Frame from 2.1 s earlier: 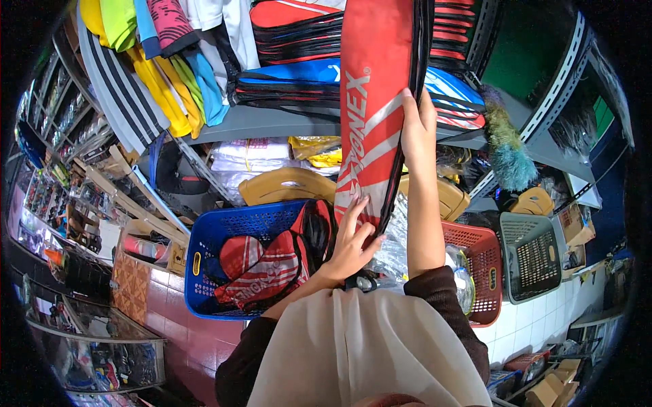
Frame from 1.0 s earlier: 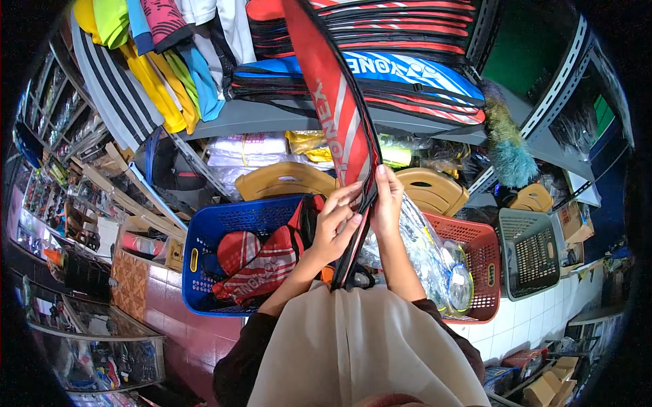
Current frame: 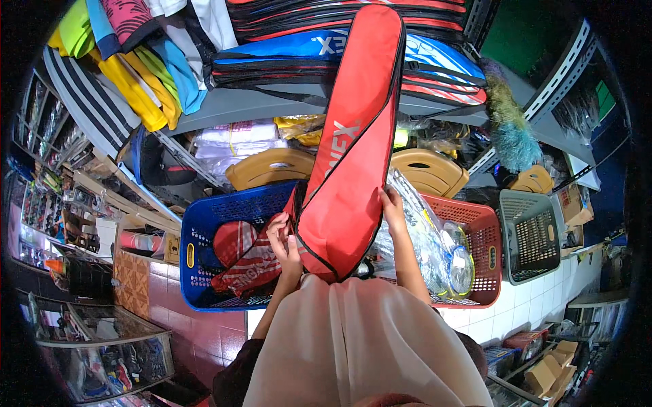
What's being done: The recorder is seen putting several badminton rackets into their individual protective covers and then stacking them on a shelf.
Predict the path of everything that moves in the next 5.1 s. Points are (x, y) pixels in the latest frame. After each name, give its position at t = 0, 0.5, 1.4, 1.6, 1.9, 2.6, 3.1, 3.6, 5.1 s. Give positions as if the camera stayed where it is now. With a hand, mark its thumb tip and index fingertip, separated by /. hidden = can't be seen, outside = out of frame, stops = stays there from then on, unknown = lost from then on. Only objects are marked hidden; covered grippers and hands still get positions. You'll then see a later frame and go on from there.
red Yonex racket cover: (354, 148) (352, 141) (352, 141) (352, 141) (352, 141) (352, 141) (352, 141) (352, 141) (320, 139)
plastic-wrapped blue and yellow racket: hidden hidden (434, 236) (433, 239) (437, 244) (517, 202) (523, 206) (492, 281) (386, 161)
left hand: (292, 234)/(285, 223) (350, 205)/(348, 196) (405, 227)/(409, 216) (405, 233)/(409, 225) (409, 255)/(413, 249) (418, 223)/(417, 208) (411, 214)/(414, 200) (431, 198)/(445, 192) (329, 121)/(324, 102)
right hand: (381, 188)/(378, 186) (423, 194)/(419, 188) (430, 256)/(424, 252) (432, 250)/(425, 246) (437, 257)/(438, 252) (497, 207)/(486, 205) (517, 215)/(514, 198) (567, 280)/(532, 234) (450, 204)/(447, 187)

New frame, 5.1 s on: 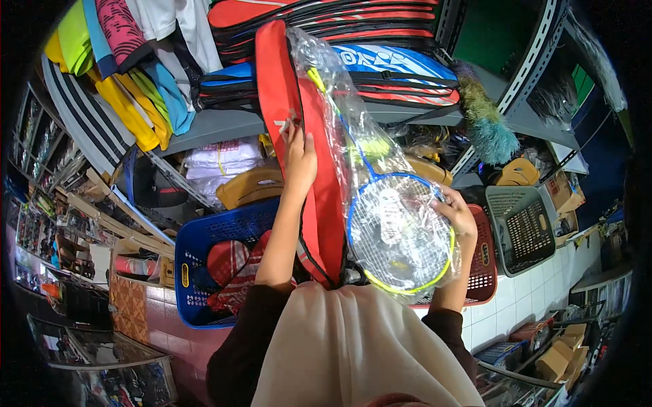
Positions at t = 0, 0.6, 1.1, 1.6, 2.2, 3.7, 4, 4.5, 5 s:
red Yonex racket cover: (304, 153) (304, 131) (308, 115) (319, 136) (319, 143) (325, 161) (323, 154) (317, 164) (322, 159)
plastic-wrapped blue and yellow racket: (367, 168) (416, 179) (409, 140) (368, 67) (301, 166) (296, 160) (285, 155) (292, 163) (301, 168)
left hand: (310, 134)/(304, 117) (270, 120)/(271, 106) (285, 110)/(284, 93) (297, 146)/(297, 128) (276, 150)/(277, 132) (276, 167)/(273, 141) (268, 156)/(265, 124) (286, 147)/(281, 130) (282, 146)/(282, 138)
right hand: (432, 202)/(429, 187) (474, 249)/(476, 223) (459, 224)/(467, 199) (395, 165)/(413, 130) (345, 261)/(340, 233) (274, 29)/outside (291, 5)/outside (282, 52)/(306, 24) outside

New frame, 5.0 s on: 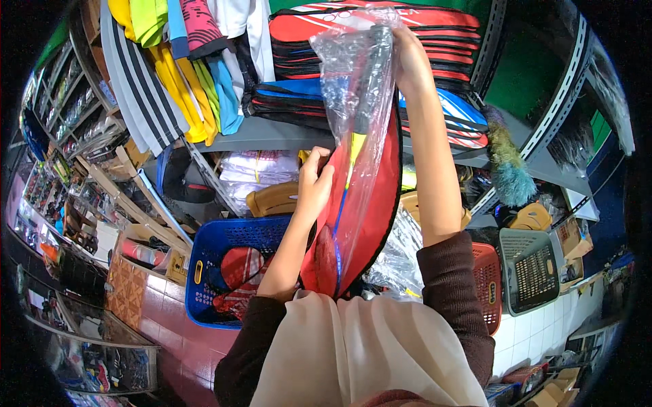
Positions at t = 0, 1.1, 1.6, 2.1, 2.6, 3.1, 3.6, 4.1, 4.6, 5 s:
red Yonex racket cover: (365, 183) (374, 180) (374, 179) (375, 178) (375, 189) (376, 202) (389, 203) (370, 187) (361, 183) (357, 184)
plastic-wrapped blue and yellow racket: (346, 188) (346, 188) (343, 186) (346, 185) (357, 190) (361, 199) (365, 203) (373, 199) (359, 190) (346, 184)
left hand: (330, 165)/(331, 158) (374, 43)/(366, 50) (351, 33)/(361, 46) (364, 39)/(362, 38) (366, 129)/(370, 127) (362, 190)/(365, 179) (363, 200)/(368, 203) (314, 175)/(321, 177) (309, 179)/(316, 180) (340, 150)/(336, 150)
right hand: (393, 25)/(387, 18) (377, 47)/(373, 40) (388, 30)/(368, 33) (389, 26)/(375, 22) (416, 44)/(403, 41) (442, 59)/(430, 57) (456, 67)/(443, 66) (456, 71)/(447, 70) (401, 85)/(405, 75) (364, 72)/(379, 58)

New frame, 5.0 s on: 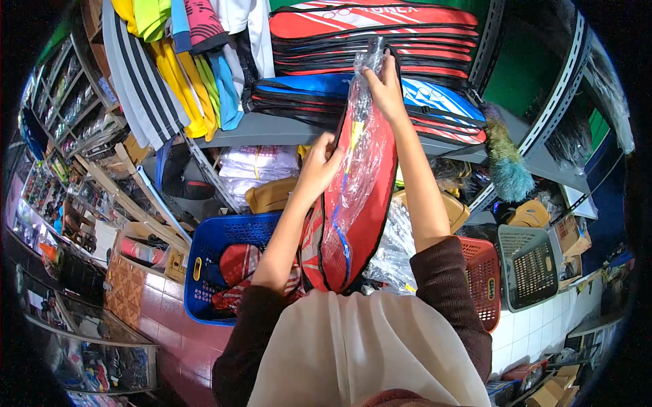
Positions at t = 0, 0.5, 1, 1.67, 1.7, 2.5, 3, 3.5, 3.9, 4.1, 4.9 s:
red Yonex racket cover: (357, 178) (344, 171) (352, 168) (350, 172) (350, 172) (343, 171) (357, 175) (362, 168) (359, 163) stops
plastic-wrapped blue and yellow racket: (345, 178) (344, 176) (341, 175) (335, 182) (335, 182) (328, 187) (340, 190) (341, 197) (342, 208) stops
left hand: (340, 145)/(335, 144) (351, 60)/(347, 68) (359, 66)/(350, 73) (345, 63)/(346, 56) (344, 64)/(346, 56) (345, 71)/(341, 75) (335, 68)/(335, 74) (362, 78)/(362, 74) (367, 70)/(354, 63) (371, 71)/(356, 66) (365, 75)/(354, 64)
right hand: (364, 68)/(379, 54) (358, 82)/(367, 76) (361, 68)/(375, 68) (350, 72)/(354, 55) (347, 76)/(351, 55) (346, 74)/(352, 53) (370, 70)/(378, 61) (371, 62)/(400, 36) (388, 56)/(383, 32) (399, 50)/(392, 35) (380, 37)/(376, 34)

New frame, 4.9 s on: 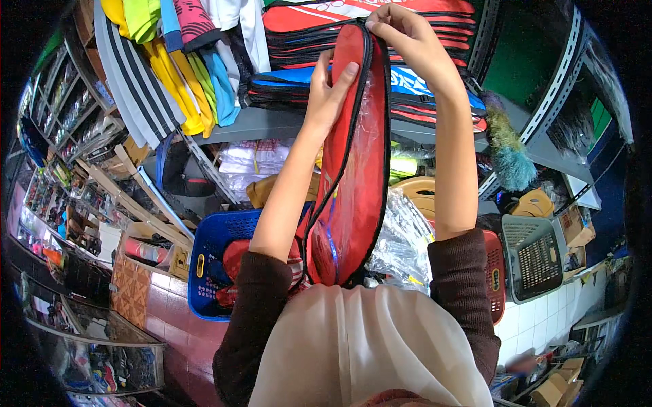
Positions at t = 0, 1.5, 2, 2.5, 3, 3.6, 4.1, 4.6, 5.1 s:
red Yonex racket cover: (354, 153) (337, 158) (331, 155) (321, 164) (321, 194) (324, 213) (329, 216) (333, 227) (322, 238)
plastic-wrapped blue and yellow racket: (336, 198) (325, 203) (325, 210) (325, 230) (328, 253) hidden hidden hidden hidden
left hand: (357, 64)/(347, 54) (332, 50)/(326, 54) (342, 90)/(310, 69) (327, 74)/(307, 63) (327, 184)/(314, 167) (319, 172)/(316, 162) (340, 216)/(316, 190) (329, 199)/(331, 189) (303, 182)/(310, 170)
right hand: (371, 25)/(367, 22) (360, 88)/(367, 82) (344, 110)/(346, 103) (328, 186)/(329, 179) (330, 204)/(331, 199) (332, 258)/(331, 252) (337, 253)/(338, 249) (344, 278)/(341, 271) (334, 331)/(332, 328)

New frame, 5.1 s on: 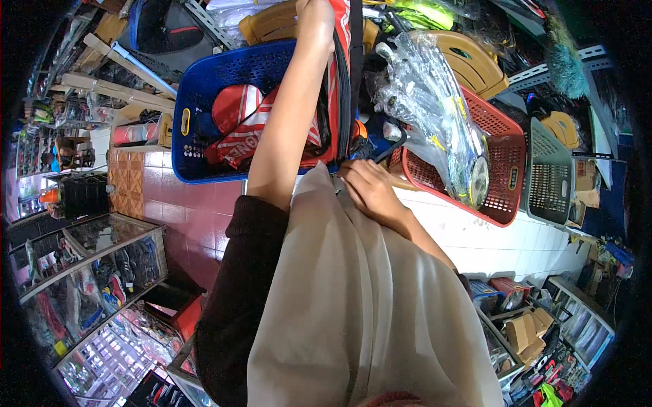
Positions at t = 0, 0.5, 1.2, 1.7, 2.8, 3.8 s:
red Yonex racket cover: (342, 51) (349, 18) outside outside hidden outside
left hand: outside (328, 11)/(340, 5) outside outside outside outside
right hand: (347, 182)/(345, 177) (380, 138)/(390, 125) (420, 108)/(405, 103) (539, 90)/(540, 79) unknown

